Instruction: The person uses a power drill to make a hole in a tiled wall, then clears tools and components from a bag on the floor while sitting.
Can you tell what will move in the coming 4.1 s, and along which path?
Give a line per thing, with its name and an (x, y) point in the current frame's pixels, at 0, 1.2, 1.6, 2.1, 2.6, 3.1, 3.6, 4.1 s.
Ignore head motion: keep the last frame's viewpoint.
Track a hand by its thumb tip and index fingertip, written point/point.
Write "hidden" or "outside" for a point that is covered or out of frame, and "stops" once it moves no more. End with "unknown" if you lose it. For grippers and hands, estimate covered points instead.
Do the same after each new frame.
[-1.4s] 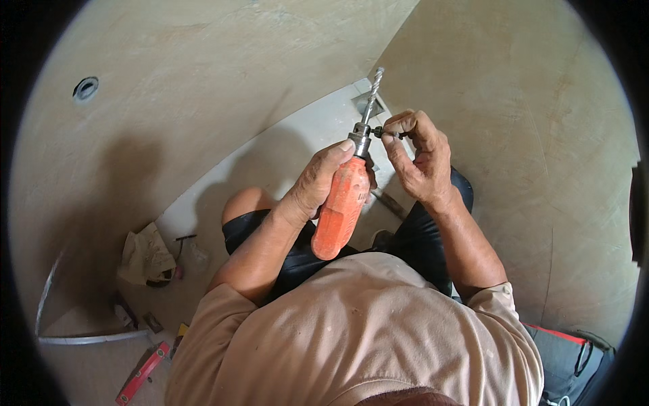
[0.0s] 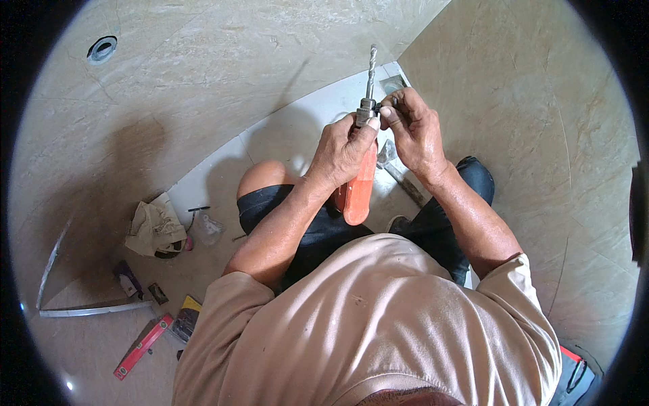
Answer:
orange power drill: (358, 181) (326, 184) (308, 165) (335, 94) outside hidden hidden hidden
steel masonry drill bit: (371, 71) (366, 98) (336, 80) outside hidden hidden hidden hidden
T-shaped chuck key: (386, 105) (367, 124) (369, 151) hidden hidden hidden hidden hidden
left hand: (376, 119)/(372, 134) (348, 132)/(335, 146) (323, 114)/(317, 135) outside/(295, 1) unknown
right hand: (385, 111)/(392, 111) (364, 122)/(368, 124) (370, 150)/(372, 150) (341, 212)/(343, 151) (262, 170)/(297, 30) (269, 164)/outside unknown

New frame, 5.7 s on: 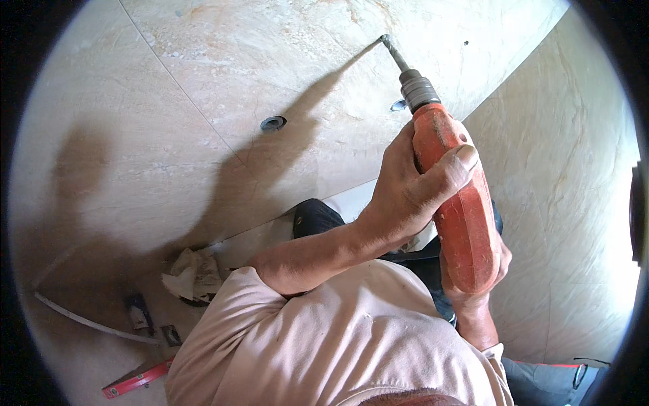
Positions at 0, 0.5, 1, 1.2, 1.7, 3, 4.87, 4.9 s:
orange power drill: (454, 193) (471, 199) (510, 176) (530, 163) (464, 187) (471, 164) (495, 169) (499, 169)
steel masonry drill bit: (396, 54) (400, 57) (399, 50) (402, 49) (401, 52) (405, 50) (414, 44) (412, 43)
left hand: (470, 154)/(467, 140) (488, 157)/(478, 139) (484, 91)/(500, 118) (497, 85)/(511, 112) (439, 118)/(470, 129) (488, 125)/(471, 125) (448, 84)/(482, 104) (444, 80)/(481, 99)
right hand: (451, 229)/(466, 218) (465, 247)/(492, 224) (506, 239)/(541, 207) (540, 208)/(574, 178) (473, 244)/(492, 213) (451, 217)/(469, 182) (503, 230)/(519, 197) (509, 227)/(525, 195)

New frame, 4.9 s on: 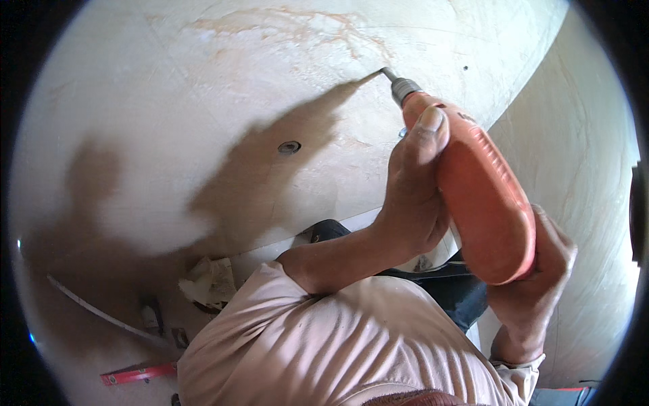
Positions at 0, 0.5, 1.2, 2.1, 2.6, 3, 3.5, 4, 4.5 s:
orange power drill: (477, 186) (483, 180) (478, 200) (488, 198) (483, 195) (474, 210) (516, 169) (521, 162) (454, 210)
steel masonry drill bit: (389, 75) (390, 76) (391, 79) (385, 80) (401, 85) (409, 86) (386, 73) (390, 71) (398, 86)
left hand: (418, 106)/(459, 120) (429, 111)/(466, 126) (453, 141)/(470, 144) (434, 116)/(469, 131) (491, 157)/(460, 155) (468, 176)/(469, 144) (428, 94)/(477, 100) (442, 93)/(480, 106) (465, 178)/(431, 159)
right hand: (491, 244)/(506, 211) (497, 238)/(508, 220) (473, 274)/(503, 235) (496, 267)/(515, 229) (460, 248)/(476, 216) (473, 272)/(489, 233) (542, 231)/(552, 199) (532, 226)/(554, 190) (433, 252)/(444, 228)

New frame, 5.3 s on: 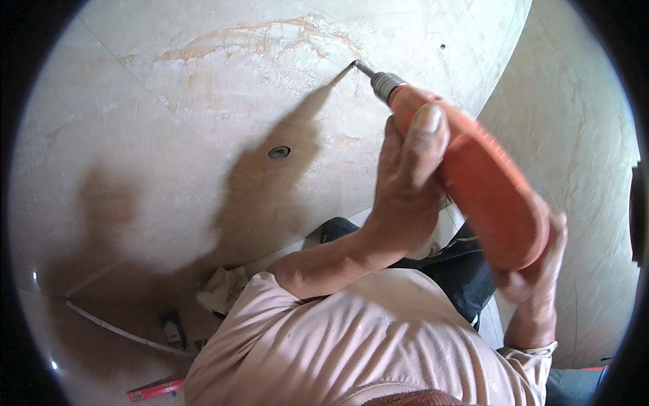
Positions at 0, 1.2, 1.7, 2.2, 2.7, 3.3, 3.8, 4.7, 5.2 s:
orange power drill: (477, 175) (437, 259) (392, 297) (395, 365) (224, 275) (300, 238) (316, 287) (355, 344) (344, 324)
steel masonry drill bit: (364, 69) (363, 78) (363, 78) (387, 98) hidden hidden hidden hidden hidden
left hand: (444, 132)/(443, 104) (391, 119)/(406, 133) (340, 228)/(358, 238) (322, 262)/(336, 259) (197, 278)/(199, 259) (260, 217)/(262, 218) (265, 326)/(260, 315) (430, 370)/(412, 388) outside
right hand: (489, 246)/(507, 203) (422, 241)/(439, 212) (415, 181)/(409, 207) (393, 108)/(393, 121) (397, 213)/(399, 191) (357, 243)/(342, 223) (323, 252)/(316, 250) (325, 304)/(314, 302) (321, 288)/(323, 282)

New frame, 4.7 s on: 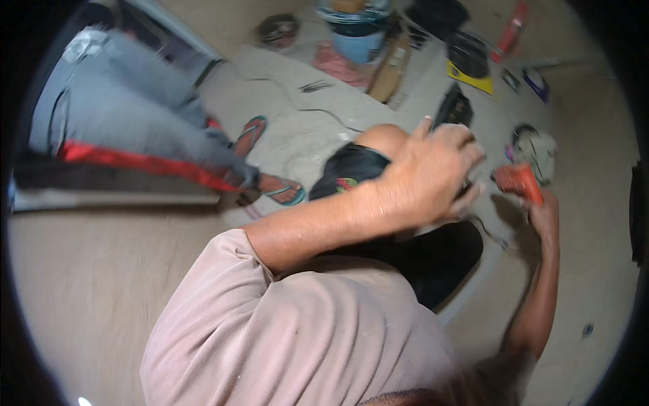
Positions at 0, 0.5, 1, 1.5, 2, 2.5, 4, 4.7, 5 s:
orange power drill: (520, 182) (490, 187) (444, 191) (437, 193) stops
T-shaped chuck key: (420, 246) (420, 246) (420, 246) (411, 264) (442, 221) (475, 165) hidden hidden hidden
short tapered metal bit: (481, 182) (481, 182) (481, 182) (481, 182) (479, 181) (481, 152) hidden hidden hidden
left hand: (474, 191)/(476, 158) (410, 52)/(419, 60) (436, 63)/(441, 70) (431, 56)/(438, 65) (439, 67)/(441, 74) (458, 115)/(452, 118) (475, 144)/(480, 143) (455, 109)/(458, 113) (448, 102)/(449, 106)
right hand: (522, 196)/(525, 191) (493, 194)/(490, 199) (434, 206)/(423, 211) (405, 269)/(408, 275) (478, 204)/(483, 199) (465, 172)/(466, 175) (470, 143)/(493, 145) (472, 119)/(470, 121) (462, 130)/(476, 130)

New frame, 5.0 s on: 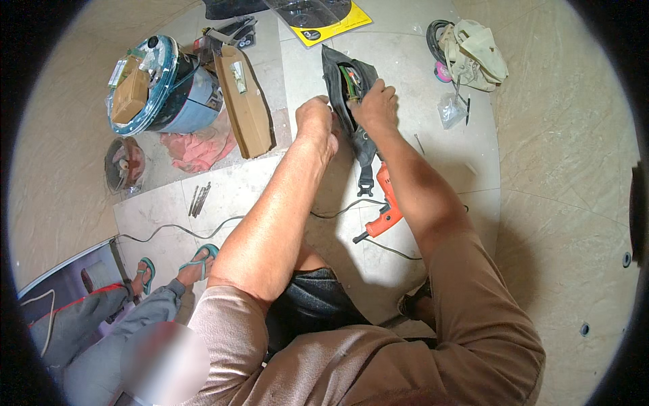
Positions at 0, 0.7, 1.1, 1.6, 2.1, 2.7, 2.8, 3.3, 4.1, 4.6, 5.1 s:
black zippered waist bag: (351, 93) (353, 122) (355, 116) (357, 118) (357, 118) (357, 118) (357, 118) (357, 118) (349, 129) (356, 121) (357, 117)
clear plastic bag of wall plugs: (450, 110) (450, 110) (449, 106) (436, 126) (409, 141) (414, 141) (414, 142) (420, 147) (359, 102) (345, 110) (345, 110)
white plastic wall plug: (469, 167) (476, 169) (477, 153) (478, 126) (458, 161) (463, 163) (460, 161) hidden hidden hidden hidden
left hand: (325, 100)/(328, 100) (332, 120)/(325, 125) (336, 134)/(329, 141) (416, 132)/(395, 123) (403, 129)/(404, 121) (407, 130)/(408, 120) (408, 131)/(409, 122) (415, 133)/(414, 125) (336, 119)/(332, 127) (354, 131)/(336, 116) (352, 135)/(336, 119)
right hand: (364, 102)/(380, 88) (472, 174)/(475, 169) (454, 112)/(459, 113) (453, 122)/(446, 124) (455, 157)/(453, 148) (463, 145)/(471, 126) (461, 144)/(475, 132) (441, 152)/(449, 145) (370, 100)/(375, 102) (417, 141)/(416, 138) (463, 104)/(470, 108)

